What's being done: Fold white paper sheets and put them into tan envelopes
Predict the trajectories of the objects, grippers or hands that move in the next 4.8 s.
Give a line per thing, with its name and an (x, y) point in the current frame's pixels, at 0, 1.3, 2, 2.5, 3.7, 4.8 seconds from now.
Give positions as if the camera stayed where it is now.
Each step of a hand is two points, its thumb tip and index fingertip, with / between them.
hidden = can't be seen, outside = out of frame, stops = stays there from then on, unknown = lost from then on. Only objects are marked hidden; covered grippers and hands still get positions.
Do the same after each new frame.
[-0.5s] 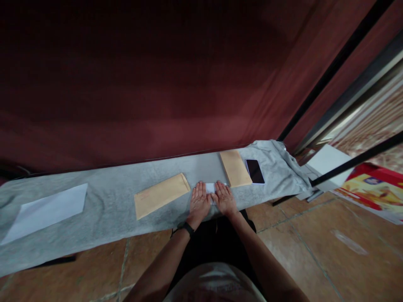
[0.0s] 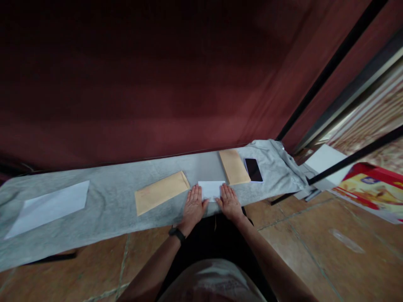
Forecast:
left hand: (206, 200)/(201, 188) (198, 188)/(198, 180) (213, 192)/(208, 182) (206, 197)/(200, 185) (207, 193)/(206, 181) (177, 198)/(173, 175)
right hand: (217, 199)/(221, 187) (222, 186)/(222, 180) (212, 194)/(212, 182) (215, 197)/(218, 185) (211, 194)/(212, 184) (213, 199)/(212, 189)

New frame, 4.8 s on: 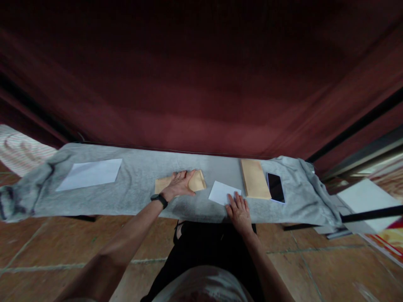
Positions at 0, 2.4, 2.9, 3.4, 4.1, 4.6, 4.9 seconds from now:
tan envelope: (181, 183) (210, 212) (209, 213) (202, 202) (186, 191) (186, 193) (188, 195)
left hand: (193, 194)/(194, 172) (204, 222)/(225, 211) (207, 224)/(227, 211) (197, 210)/(210, 191) (187, 203)/(189, 180) (187, 207)/(190, 182) (187, 210)/(192, 183)
right hand: (228, 207)/(229, 196) (204, 219)/(202, 200) unknown

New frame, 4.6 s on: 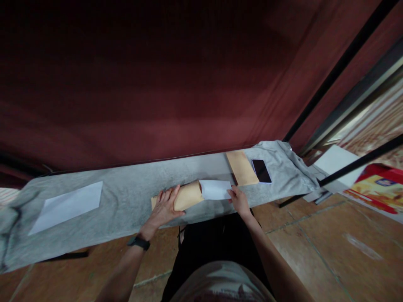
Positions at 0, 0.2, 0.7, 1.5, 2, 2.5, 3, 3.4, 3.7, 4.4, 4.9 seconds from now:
tan envelope: (178, 198) (180, 199) (187, 198) (192, 197) (194, 195) (206, 180) (208, 178) (205, 176) stops
left hand: (182, 211)/(179, 186) (183, 214)/(182, 187) (188, 214)/(188, 185) (194, 211)/(196, 184) (195, 208)/(198, 182) (199, 194)/(193, 190) (210, 198)/(207, 192) (198, 193)/(198, 183) (210, 179)/(211, 169) (215, 185)/(215, 174) (210, 207)/(212, 192)
right hand: (229, 190)/(227, 192) (230, 191)/(227, 193) (217, 194)/(217, 200) (213, 199)/(211, 202) (215, 194)/(215, 193) (219, 189)/(217, 193) (224, 192)/(223, 192) (222, 193)/(216, 190) (218, 195)/(213, 192) (219, 193)/(214, 191) (208, 174)/(208, 165)

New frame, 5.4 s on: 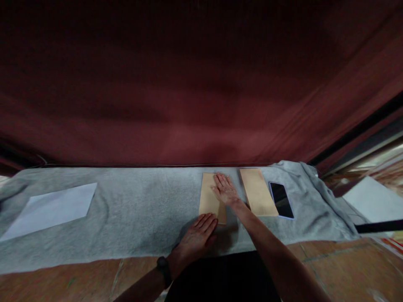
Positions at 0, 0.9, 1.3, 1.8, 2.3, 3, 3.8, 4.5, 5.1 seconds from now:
left hand: (215, 238)/(219, 222) (211, 233)/(218, 223) (211, 231)/(216, 223) (208, 223)/(212, 219) (206, 226)/(213, 220) (221, 242)/(222, 222) (213, 237)/(213, 218) (227, 199)/(225, 187) (222, 207)/(227, 198)
right hand: (214, 188)/(215, 177) (207, 203)/(202, 194) (215, 203)/(212, 192) (221, 224)/(215, 215) (214, 237)/(211, 223) (223, 237)/(219, 222) (223, 237)/(221, 222) (222, 235)/(220, 220) (220, 235)/(219, 220)

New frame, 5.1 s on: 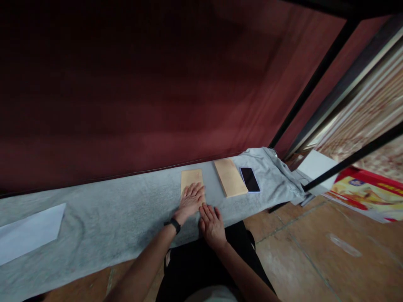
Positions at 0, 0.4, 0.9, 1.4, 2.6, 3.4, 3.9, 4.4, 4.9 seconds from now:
tan envelope: (193, 189) (194, 190) (193, 187) (202, 190) (198, 190) stops
left hand: (201, 197)/(205, 189) (186, 215)/(184, 203) (187, 205)/(183, 193) (197, 207)/(196, 196) (208, 183)/(207, 174) (211, 204)/(212, 193) (211, 222)/(214, 206) (211, 228)/(213, 210) (207, 233)/(207, 211)
right hand: (201, 220)/(199, 208) (202, 220)/(200, 208) (199, 214)/(198, 204) (203, 206)/(204, 213) (211, 220)/(205, 210) (213, 220)/(207, 212) (212, 217)/(208, 210) (210, 219)/(208, 207) (205, 218)/(202, 206)

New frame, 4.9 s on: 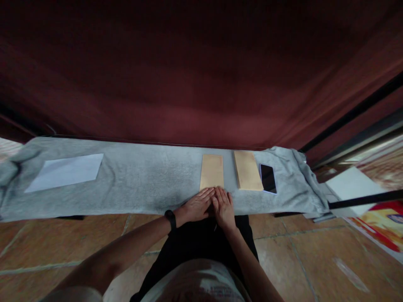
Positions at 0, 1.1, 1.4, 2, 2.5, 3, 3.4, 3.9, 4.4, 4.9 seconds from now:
left hand: (213, 214)/(218, 195) (206, 210)/(209, 192) (206, 210)/(209, 192) (206, 202)/(205, 187) (213, 183)/(212, 172) (222, 176)/(224, 166) (219, 179)/(217, 168) (214, 192)/(218, 182) (216, 209)/(219, 192) (215, 213)/(218, 194)
right hand: (214, 201)/(214, 189) (211, 171)/(218, 164) (211, 175)/(217, 166) (216, 184)/(221, 174) (220, 192)/(223, 182) (220, 192)/(223, 181) (220, 192)/(223, 182) (221, 193)/(223, 182) (220, 195)/(220, 185) (221, 203)/(220, 192)

